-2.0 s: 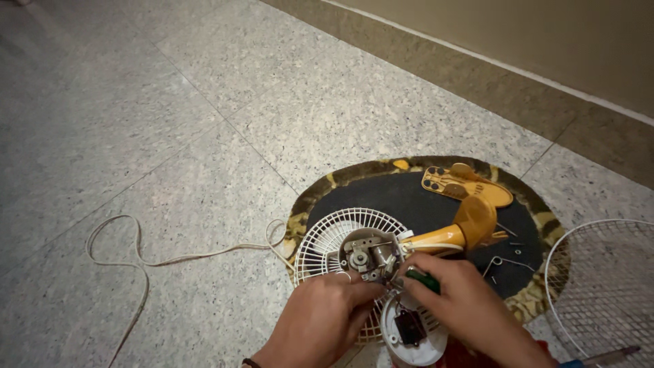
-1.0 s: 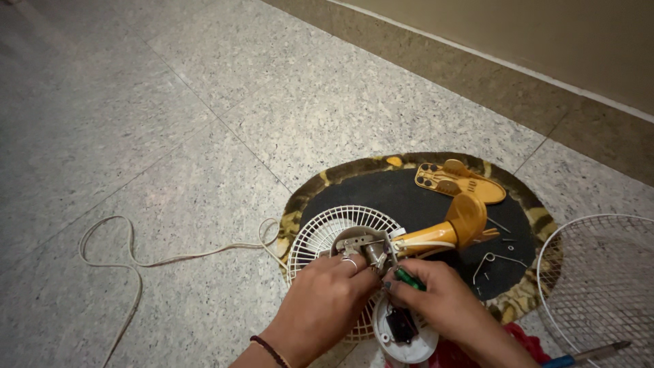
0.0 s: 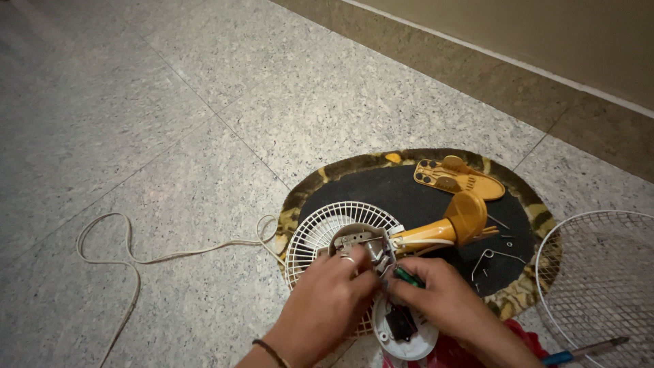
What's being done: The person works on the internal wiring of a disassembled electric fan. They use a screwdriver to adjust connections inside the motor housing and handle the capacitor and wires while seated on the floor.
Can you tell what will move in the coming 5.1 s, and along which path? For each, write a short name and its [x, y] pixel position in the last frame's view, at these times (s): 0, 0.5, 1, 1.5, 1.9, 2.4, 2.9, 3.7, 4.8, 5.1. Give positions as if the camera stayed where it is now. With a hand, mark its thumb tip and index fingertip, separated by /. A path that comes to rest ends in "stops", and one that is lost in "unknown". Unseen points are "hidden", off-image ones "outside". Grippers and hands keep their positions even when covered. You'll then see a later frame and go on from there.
left hand: [366, 292]/[375, 281] [365, 295]/[375, 295] [363, 288]/[370, 292] [369, 279]/[370, 298] [371, 281]/[374, 305] [362, 288]/[365, 301] [361, 290]/[368, 297] [370, 287]/[372, 305] [361, 290]/[366, 298] [358, 290]/[371, 294]

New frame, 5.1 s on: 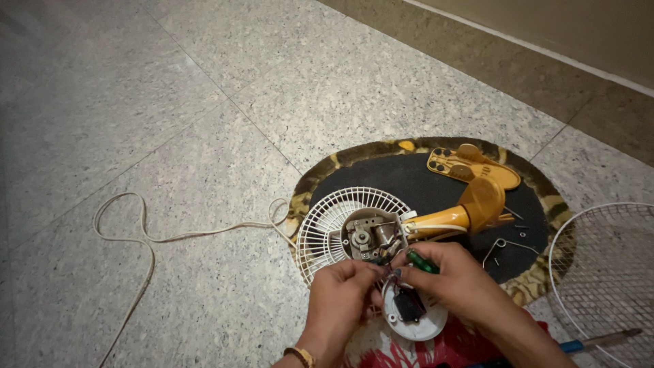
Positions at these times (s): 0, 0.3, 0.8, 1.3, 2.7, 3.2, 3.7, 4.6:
green-handled screwdriver: [421, 262] [420, 263] [421, 263] [421, 263] [414, 257] [406, 260] [404, 260] [399, 290]
right hand: [403, 276]/[394, 274] [401, 275]/[393, 273] [400, 277]/[393, 276] [400, 277]/[390, 274] [427, 243]/[412, 248] [413, 252]/[403, 255] [413, 251]/[403, 255] [389, 300]/[385, 287]

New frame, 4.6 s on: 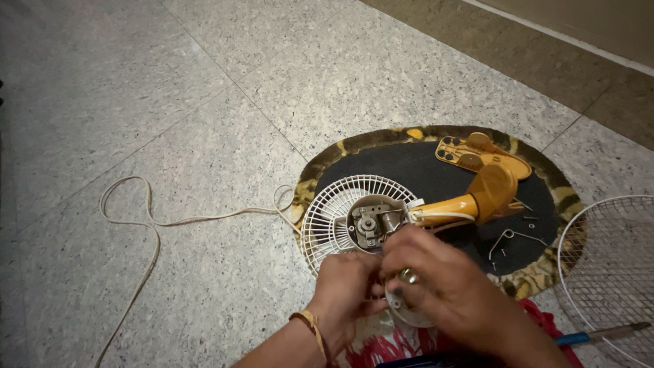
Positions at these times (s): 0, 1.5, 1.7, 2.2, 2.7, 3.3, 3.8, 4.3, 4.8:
green-handled screwdriver: [403, 276] [467, 228] [477, 225] [492, 237] [487, 275] [465, 280] hidden hidden hidden
left hand: [377, 263]/[387, 267] [371, 264]/[377, 274] [364, 264]/[368, 267] [360, 273]/[356, 210] [341, 268]/[339, 206] [348, 282]/[345, 210] [346, 286]/[343, 206] [348, 290]/[344, 214] [341, 293]/[346, 216]
right hand: [393, 285]/[388, 272] [491, 208]/[466, 220] [496, 205]/[472, 214] [490, 236]/[478, 222] [468, 287]/[464, 258] [463, 303]/[457, 260] [444, 299]/[436, 235] [440, 296]/[433, 232] [454, 289]/[434, 234]

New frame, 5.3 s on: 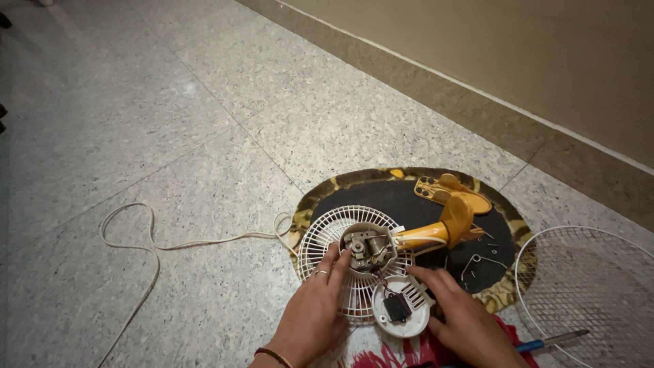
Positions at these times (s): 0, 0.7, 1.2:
right hand: [412, 313]/[408, 263] [430, 307]/[407, 264] [426, 306]/[412, 261]

